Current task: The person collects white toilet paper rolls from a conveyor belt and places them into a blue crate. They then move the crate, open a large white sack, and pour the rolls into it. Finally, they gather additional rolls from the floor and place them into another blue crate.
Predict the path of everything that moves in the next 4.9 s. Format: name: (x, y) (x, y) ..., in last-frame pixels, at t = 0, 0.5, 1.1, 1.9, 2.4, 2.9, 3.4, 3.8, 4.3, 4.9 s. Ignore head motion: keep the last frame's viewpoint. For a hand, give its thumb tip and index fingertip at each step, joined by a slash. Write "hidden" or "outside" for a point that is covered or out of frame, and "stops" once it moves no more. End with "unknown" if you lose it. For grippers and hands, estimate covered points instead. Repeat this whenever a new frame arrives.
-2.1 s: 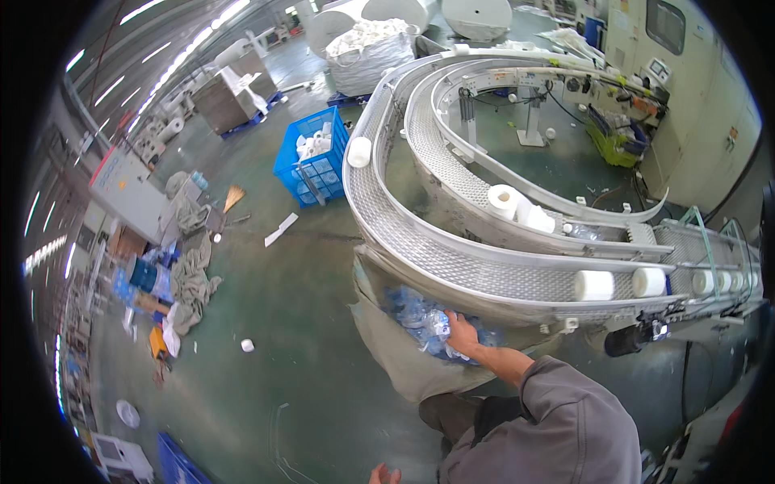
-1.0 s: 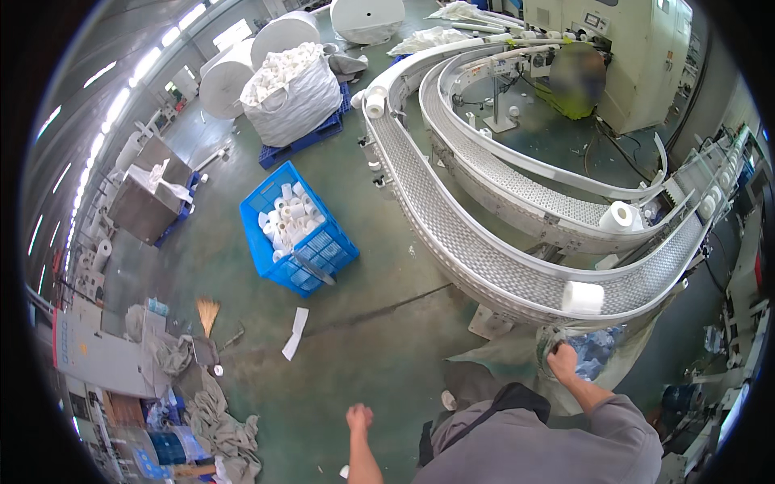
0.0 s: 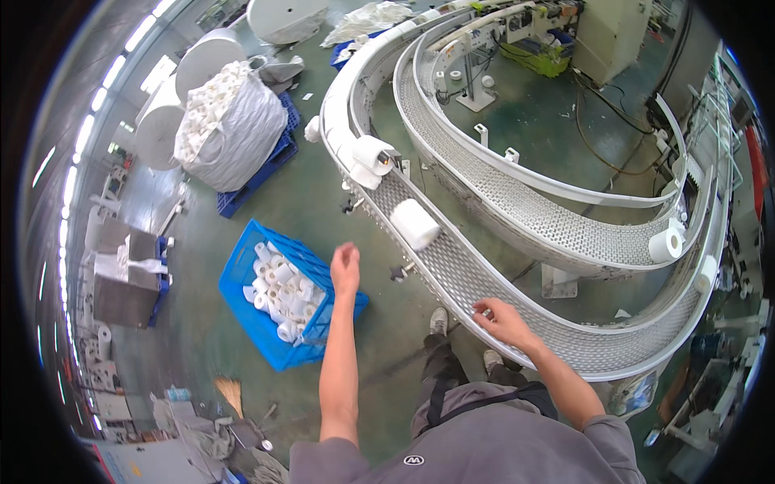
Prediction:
white toilet paper roll: (372, 154) (360, 138) (352, 128) (501, 296) (569, 342) (569, 342) (569, 342) hidden hidden hidden
white toilet paper roll: hidden (457, 274) (465, 285) (553, 352) (579, 352) (596, 354) (646, 345) hidden hidden hidden
narrow white toilet paper roll: hidden hidden (372, 188) (372, 188) (487, 328) (489, 354) (470, 342) (435, 352) (320, 323) hidden
left hand: (355, 252)/(353, 247) (360, 147)/(355, 148) (333, 134)/(341, 137) (491, 314)/(493, 304) (482, 327)/(507, 318) (496, 352)/(491, 332) (459, 342)/(456, 337) (422, 349)/(429, 348) (290, 344)/(308, 331) (374, 417)/(379, 420)
right hand: (477, 317)/(477, 308) (469, 270)/(476, 274) (479, 289)/(486, 285) (573, 357)/(574, 351) (595, 351)/(597, 346) (609, 345)/(615, 349) (638, 319)/(644, 313) (588, 309)/(589, 300) (569, 317)/(568, 313) (466, 316)/(463, 314)

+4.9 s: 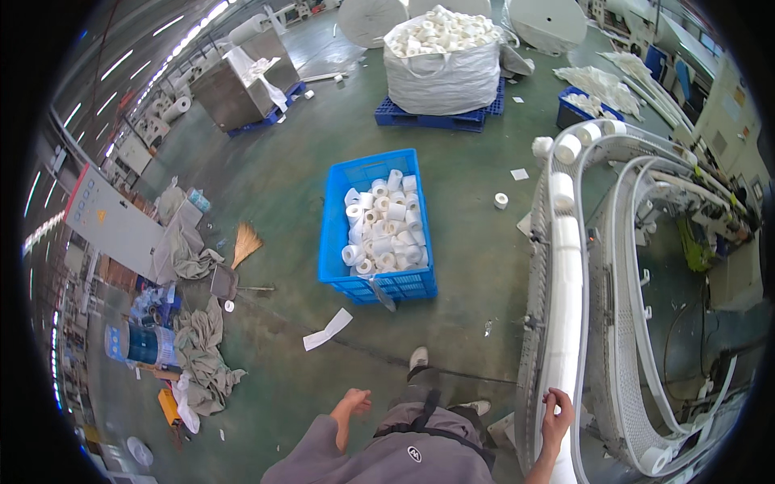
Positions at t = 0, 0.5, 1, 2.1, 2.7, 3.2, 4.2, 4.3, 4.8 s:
left hand: (370, 393)/(368, 396) (358, 309)/(361, 313) (348, 432)/(355, 434) (232, 442)/(238, 440) (276, 475)/(278, 473) outside outside outside outside
right hand: (553, 397)/(551, 393) (457, 353)/(463, 354) (403, 297)/(409, 299) (276, 349)/(282, 350) (217, 408)/(219, 405) (196, 456)/(198, 452) outside outside outside

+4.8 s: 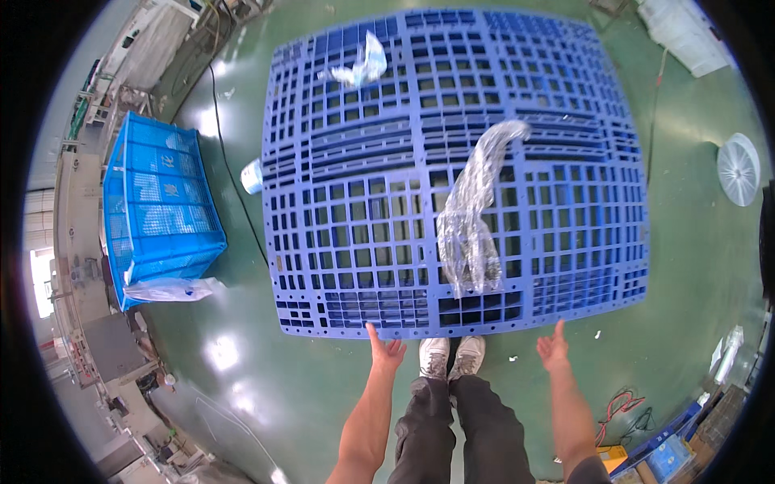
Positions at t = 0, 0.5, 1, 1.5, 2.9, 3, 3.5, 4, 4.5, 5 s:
blue plastic pallet: (454, 175) (448, 181) (463, 210) (496, 314) (513, 410) (506, 429) outside outside (367, 476) (345, 476)
left hand: (368, 327)/(384, 337) (372, 319)/(387, 311) (409, 328)/(405, 325) (431, 419)/(433, 419) outside outside outside outside outside outside
right hand: (558, 324)/(549, 333) (561, 300)/(547, 297) (571, 309)/(567, 305) (635, 370)/(626, 359) (691, 409)/(673, 405) (671, 436)/(656, 428) outside outside outside/(526, 466) outside/(404, 482)

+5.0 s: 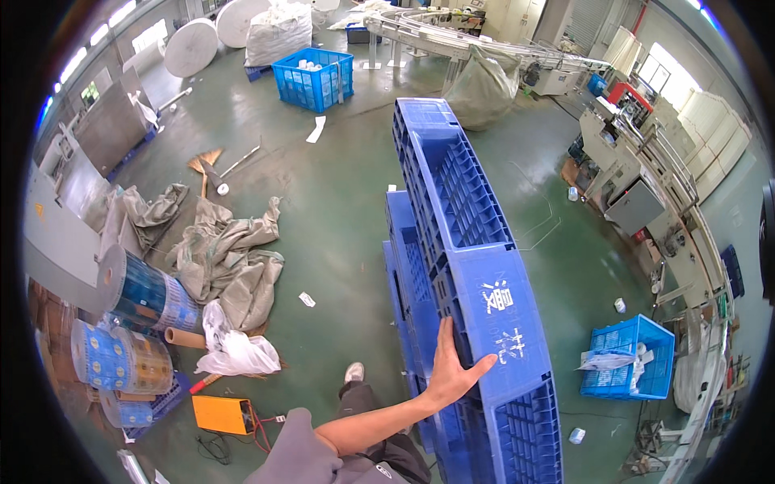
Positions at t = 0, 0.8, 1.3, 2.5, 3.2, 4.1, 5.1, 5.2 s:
blue plastic pallet: (472, 302) (405, 146) (365, 93) (307, 55) (314, 50) (319, 78) (259, 48) (255, 48)
left hand: (487, 357)/(443, 318) (412, 182)/(384, 156) (345, 149)/(321, 143) (255, 77)/(254, 81) (250, 61)/(250, 65) (301, 53)/(284, 59) (235, 49)/(232, 51) (230, 50)/(227, 52)
right hand: outside (532, 302)/(510, 290) (412, 171)/(405, 178) (348, 43)/(347, 38) (396, 47)/(402, 52) (487, 90)/(500, 105) (340, 25)/(352, 34) (338, 24)/(349, 33)

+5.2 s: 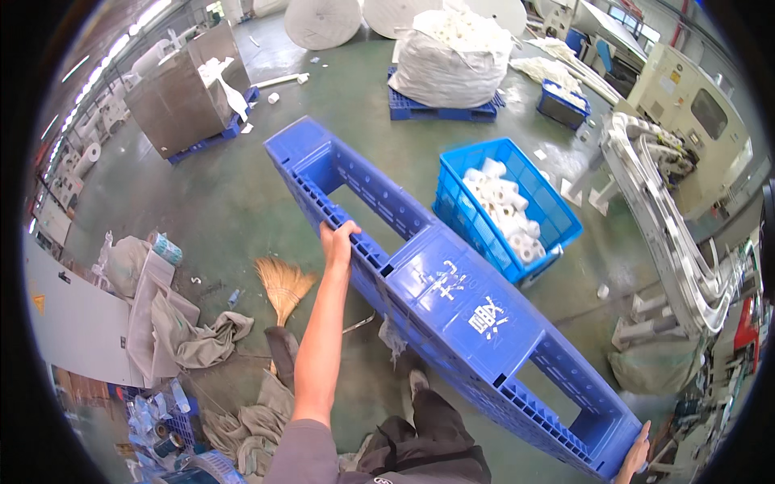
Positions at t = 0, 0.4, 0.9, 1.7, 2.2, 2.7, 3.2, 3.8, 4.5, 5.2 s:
blue plastic pallet: (448, 302) (394, 214) (322, 153) (359, 96) (344, 190) (344, 190) (344, 190) (344, 190) (344, 190) hidden
left hand: (354, 223)/(343, 215) (291, 167)/(287, 167) (212, 151)/(214, 152) (327, 76)/(319, 79) (355, 199)/(353, 202) (322, 216)/(324, 224) (319, 229)/(320, 239) (373, 163)/(371, 168) (421, 113)/(420, 118) (515, 76)/(515, 80)
right hand: (648, 423)/(638, 439) (625, 331)/(623, 346) (497, 177)/(516, 193) (428, 70)/(428, 85) (479, 298)/(482, 308) (435, 179)/(434, 189) (445, 235)/(448, 248) (459, 205)/(457, 217) (485, 124)/(483, 132) (492, 128)/(485, 130)

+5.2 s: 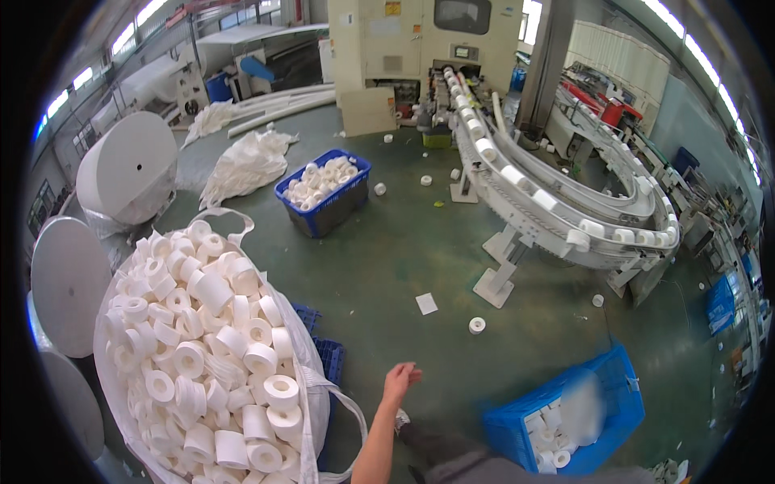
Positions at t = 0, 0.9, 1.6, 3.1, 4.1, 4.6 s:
large empty white sack: hidden (180, 258) (180, 258) (173, 195) (245, 177) (298, 209)
left hand: (410, 364)/(415, 365) (282, 199)/(287, 204) (201, 237)/(206, 240) (175, 169)/(184, 179) (247, 142)/(254, 151) (311, 163)/(308, 168)
right hand: (565, 462)/(568, 472) (415, 269)/(418, 269) (257, 144)/(255, 146) (201, 156)/(200, 162) (265, 113)/(263, 120) (321, 133)/(320, 141)

